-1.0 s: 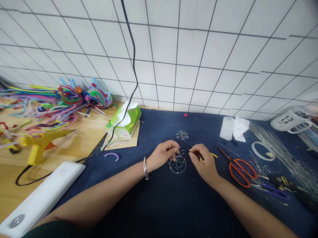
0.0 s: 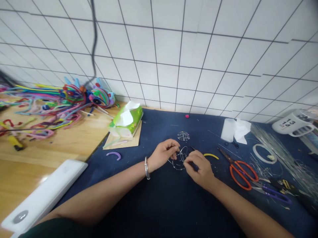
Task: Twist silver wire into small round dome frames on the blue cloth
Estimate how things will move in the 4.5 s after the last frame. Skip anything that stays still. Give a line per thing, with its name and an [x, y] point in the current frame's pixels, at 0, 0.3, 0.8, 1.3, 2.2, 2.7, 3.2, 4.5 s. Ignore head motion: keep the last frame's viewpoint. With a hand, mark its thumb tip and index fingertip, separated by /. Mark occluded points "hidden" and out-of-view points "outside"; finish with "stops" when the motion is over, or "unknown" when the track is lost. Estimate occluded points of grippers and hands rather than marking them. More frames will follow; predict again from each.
silver wire frame with loops: [179, 159] [178, 160] [178, 164] [178, 164] [179, 164] [180, 165] [181, 166] [186, 153]
left hand: [178, 147]/[180, 147] [178, 147]/[179, 148] [179, 150]/[181, 151] [180, 150]/[180, 150] [182, 157]/[184, 156] [182, 158]/[184, 158] [180, 158]/[183, 158] [180, 150]/[178, 153]
right hand: [188, 164]/[187, 165] [194, 155]/[193, 157] [191, 157]/[188, 151] [191, 157]/[188, 157] [190, 155]/[188, 154] [190, 157]/[187, 155] [190, 156]/[188, 156] [201, 149]/[201, 148]

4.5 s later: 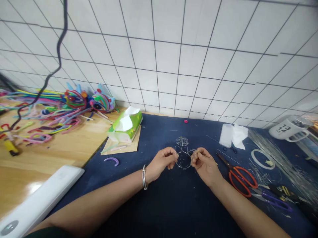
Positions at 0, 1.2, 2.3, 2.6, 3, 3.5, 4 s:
left hand: [178, 155]/[177, 158] [178, 157]/[177, 161] [179, 159]/[178, 162] [180, 160]/[179, 163] [181, 161]/[180, 165] [179, 159]/[178, 163] [179, 159]/[178, 162]
right hand: [199, 154]/[199, 153] [197, 156]/[194, 151] [185, 164]/[189, 154] [186, 164]/[188, 155] [186, 165]/[188, 155] [187, 167]/[189, 153] [193, 161]/[191, 156]

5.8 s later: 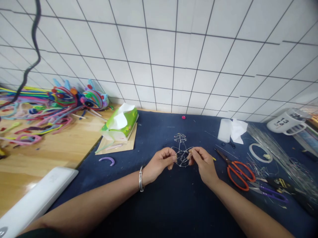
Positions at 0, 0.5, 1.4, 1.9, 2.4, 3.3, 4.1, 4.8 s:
silver wire frame with loops: [182, 157] [183, 157] [182, 157] [181, 157] [181, 157] [182, 158] [179, 161] [176, 164]
right hand: [195, 151]/[191, 154] [195, 152]/[192, 153] [193, 156]/[191, 153] [188, 162]/[187, 151] [189, 163]/[187, 152] [193, 154]/[190, 155] [189, 157]/[185, 156] [187, 158]/[187, 158]

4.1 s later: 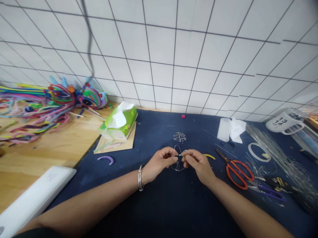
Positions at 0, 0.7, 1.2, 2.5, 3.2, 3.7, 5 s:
left hand: [177, 158]/[177, 156] [175, 157]/[175, 159] [174, 155]/[174, 157] [176, 157]/[176, 158] [176, 157]/[177, 156] [172, 151]/[173, 150] [177, 160]/[177, 159]

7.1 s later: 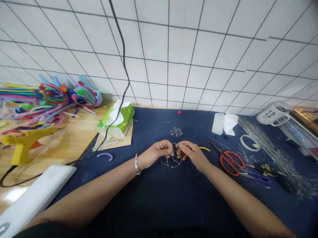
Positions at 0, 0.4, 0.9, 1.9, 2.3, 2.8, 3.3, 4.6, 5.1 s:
silver wire frame with loops: [173, 156] [170, 152] [164, 157] [164, 159] [167, 161] [166, 161] [163, 158] [166, 162] [163, 161]
left hand: [173, 151]/[173, 150] [169, 145]/[168, 147] [162, 150]/[162, 152] [162, 153]/[161, 154] [165, 156]/[164, 156] [164, 156]/[164, 157] [161, 151]/[161, 153] stops
right hand: [182, 146]/[178, 148] [181, 142]/[175, 147] [172, 155]/[167, 156] [170, 153]/[171, 151] [172, 152]/[171, 153] [174, 151]/[172, 151] [175, 148]/[172, 147] [177, 149]/[173, 149] [177, 150]/[170, 149]

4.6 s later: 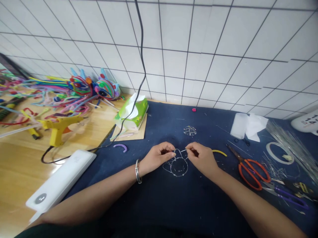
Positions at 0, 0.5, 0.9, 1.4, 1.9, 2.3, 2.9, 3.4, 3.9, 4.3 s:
silver wire frame with loops: [178, 163] [174, 162] [175, 161] [179, 161] [181, 162] [182, 169] [181, 171] [179, 169] [177, 166] [175, 166]
left hand: [175, 154]/[175, 152] [173, 152]/[175, 152] [171, 150]/[173, 149] [171, 152]/[173, 150] [172, 160]/[174, 161] [173, 166]/[174, 167] [174, 170]/[172, 170] [175, 162]/[175, 159] [173, 155]/[173, 155] [172, 154]/[172, 153]
right hand: [191, 151]/[187, 151] [191, 152]/[183, 150] [192, 151]/[185, 149] [192, 151]/[183, 151] [189, 155]/[187, 157] [190, 164]/[189, 162] [190, 166]/[190, 166] [190, 161]/[189, 162] [189, 159]/[187, 158] [188, 159]/[188, 161]

